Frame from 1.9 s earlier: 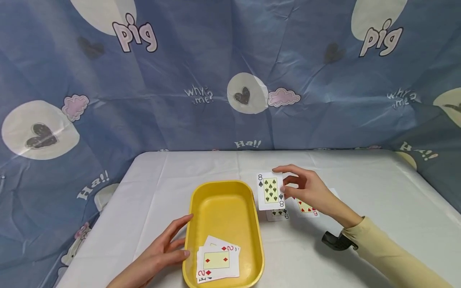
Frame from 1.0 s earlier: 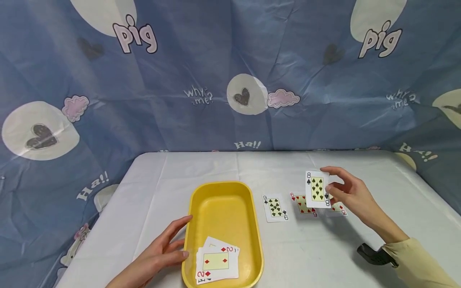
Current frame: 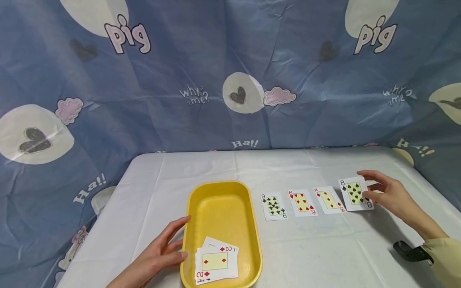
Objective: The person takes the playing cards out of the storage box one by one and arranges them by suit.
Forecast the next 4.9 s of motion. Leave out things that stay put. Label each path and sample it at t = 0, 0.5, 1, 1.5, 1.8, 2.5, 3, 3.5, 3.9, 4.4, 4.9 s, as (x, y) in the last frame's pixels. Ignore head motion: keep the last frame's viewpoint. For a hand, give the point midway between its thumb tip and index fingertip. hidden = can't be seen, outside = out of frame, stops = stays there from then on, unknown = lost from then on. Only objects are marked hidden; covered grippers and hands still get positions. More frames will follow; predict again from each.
two of diamonds card: (215, 261) (215, 261) (215, 261) (215, 261) (215, 261) (215, 261) (215, 261) (215, 261) (215, 261) (211, 260) (213, 244)
right hand: (355, 182) (354, 188) (352, 189) (343, 183) (328, 183) (295, 197) (269, 210) (244, 226) (214, 251) (201, 264) (204, 262)

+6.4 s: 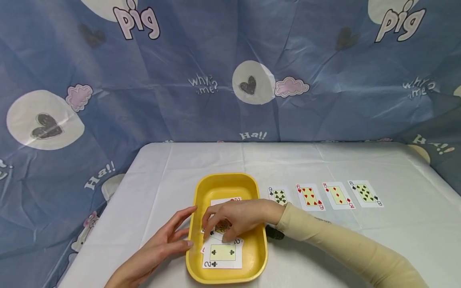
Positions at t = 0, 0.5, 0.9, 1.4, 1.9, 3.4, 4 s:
two of clubs card: (223, 253) (223, 251) (221, 239) (210, 220) (214, 200) (290, 240) (291, 241)
right hand: (210, 241) (212, 248) (210, 227) (205, 206) (216, 186) (288, 229) (287, 228)

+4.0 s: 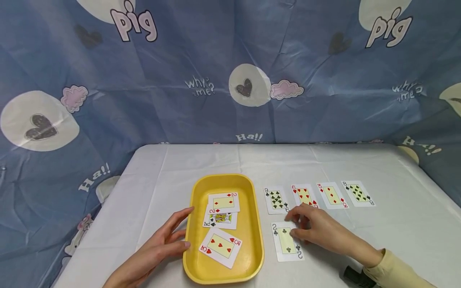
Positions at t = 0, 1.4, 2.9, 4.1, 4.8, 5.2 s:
three of hearts card: (221, 246) (221, 246) (215, 250) (217, 232) (227, 217) (245, 213)
right hand: (283, 227) (216, 225) (204, 247) (210, 220) (227, 203) (246, 199)

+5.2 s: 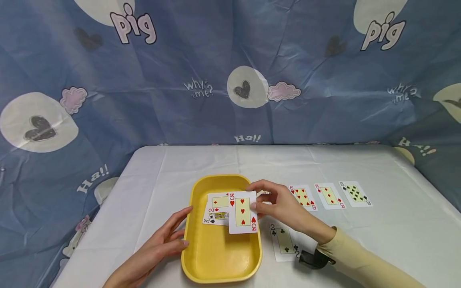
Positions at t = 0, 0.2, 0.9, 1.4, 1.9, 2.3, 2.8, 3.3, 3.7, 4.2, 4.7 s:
three of hearts card: (243, 212) (260, 213) (303, 222) (318, 233) (320, 234) (320, 240) stops
two of diamonds card: (221, 202) (221, 202) (221, 202) (221, 202) (221, 202) (221, 202) (221, 202) (221, 202) (221, 202) (218, 205) (216, 214)
right hand: (244, 199) (259, 199) (301, 211) (312, 222) (312, 222) (303, 208) (267, 206) (232, 207) (214, 199) (208, 202) (205, 212)

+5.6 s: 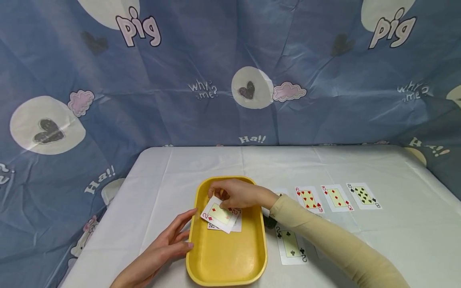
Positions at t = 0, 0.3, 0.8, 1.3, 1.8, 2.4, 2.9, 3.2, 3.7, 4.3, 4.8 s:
two of diamonds card: (220, 214) (221, 212) (222, 212) (224, 215) (232, 211) (261, 208) (301, 210) (326, 212) (358, 235) (365, 238) (364, 238)
right hand: (211, 203) (210, 202) (212, 200) (220, 201) (231, 196) (262, 193) (298, 195) (321, 198) (348, 218) (353, 222) (340, 212)

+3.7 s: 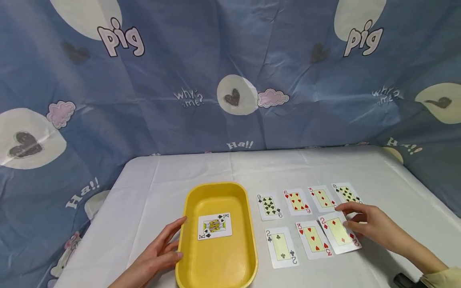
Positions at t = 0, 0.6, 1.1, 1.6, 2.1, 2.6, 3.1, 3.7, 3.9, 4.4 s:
king of spades card: (215, 226) (215, 226) (215, 226) (215, 226) (215, 226) (215, 226) (215, 226) (215, 233) (215, 235) (215, 238)
right hand: (334, 217) (339, 221) (326, 211) (285, 207) (248, 211) (211, 218) (200, 219) (201, 233) stops

